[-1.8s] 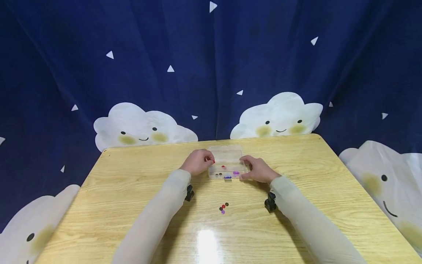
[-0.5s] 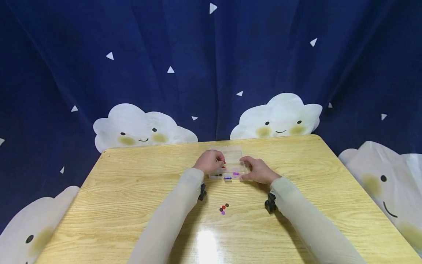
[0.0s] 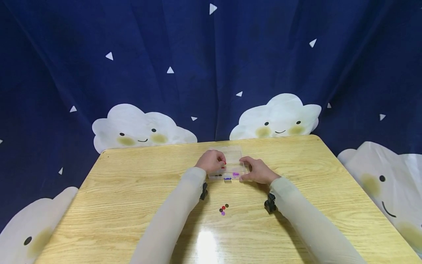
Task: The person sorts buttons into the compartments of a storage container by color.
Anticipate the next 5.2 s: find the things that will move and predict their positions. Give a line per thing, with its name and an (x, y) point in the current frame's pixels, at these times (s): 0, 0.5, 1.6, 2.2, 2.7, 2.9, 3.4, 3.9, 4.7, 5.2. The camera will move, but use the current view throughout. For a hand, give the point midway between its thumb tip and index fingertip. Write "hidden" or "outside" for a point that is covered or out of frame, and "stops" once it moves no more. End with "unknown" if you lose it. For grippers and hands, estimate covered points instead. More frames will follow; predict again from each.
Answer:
left hand: (226, 164) (226, 165) (227, 172) (226, 188) (223, 203) (224, 206) (224, 209) (223, 210) (222, 209) (222, 206)

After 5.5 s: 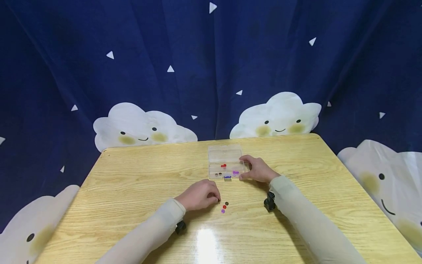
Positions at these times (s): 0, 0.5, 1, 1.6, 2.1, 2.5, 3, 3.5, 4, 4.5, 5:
dark brown button: (219, 201) (215, 192) (209, 181) (210, 172) (215, 168) (217, 166) (219, 167) (219, 167) (219, 168) hidden hidden
left hand: (221, 200) (217, 191) (211, 181) (212, 171) (216, 168) (219, 166) (221, 167) stops

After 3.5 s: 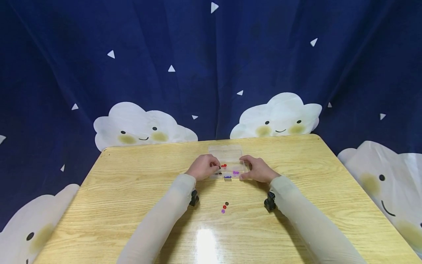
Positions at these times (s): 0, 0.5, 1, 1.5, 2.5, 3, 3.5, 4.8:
dark brown button: (220, 167) (220, 168) hidden hidden hidden (212, 173) stops
left hand: (221, 168) (221, 168) (221, 169) (220, 170) (227, 191) (230, 200) (230, 202) (227, 203)

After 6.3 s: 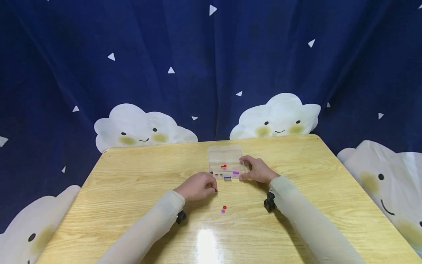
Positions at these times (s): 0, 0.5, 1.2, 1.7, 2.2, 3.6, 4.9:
dark brown button: (216, 191) (209, 182) (209, 172) (212, 169) (215, 168) (220, 171) hidden
left hand: (217, 191) (210, 182) (210, 172) (213, 169) (216, 168) (220, 171) (220, 175)

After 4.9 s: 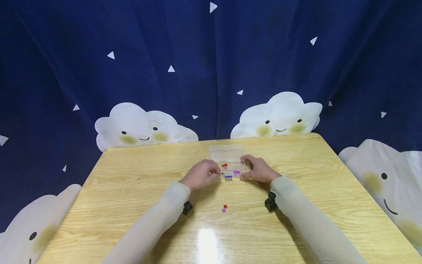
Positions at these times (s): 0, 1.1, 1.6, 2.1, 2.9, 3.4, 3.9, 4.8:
red button: (226, 206) (226, 206) (226, 206) (226, 206) (225, 206) (225, 206) (224, 199) (213, 187)
left hand: (221, 175) (226, 203) (228, 205) (228, 207) (226, 207) (226, 206) (226, 200) (213, 188)

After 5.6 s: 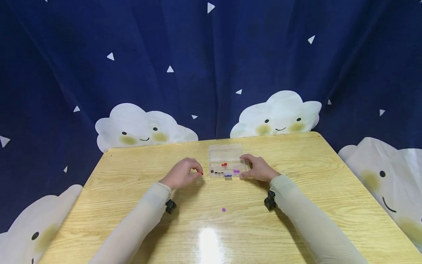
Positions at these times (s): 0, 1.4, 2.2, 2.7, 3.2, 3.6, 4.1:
red button: (202, 174) (218, 157) (224, 159) (224, 161) (221, 165) stops
left hand: (203, 174) (220, 158) (225, 159) (226, 160) (223, 161) (224, 168) (227, 184)

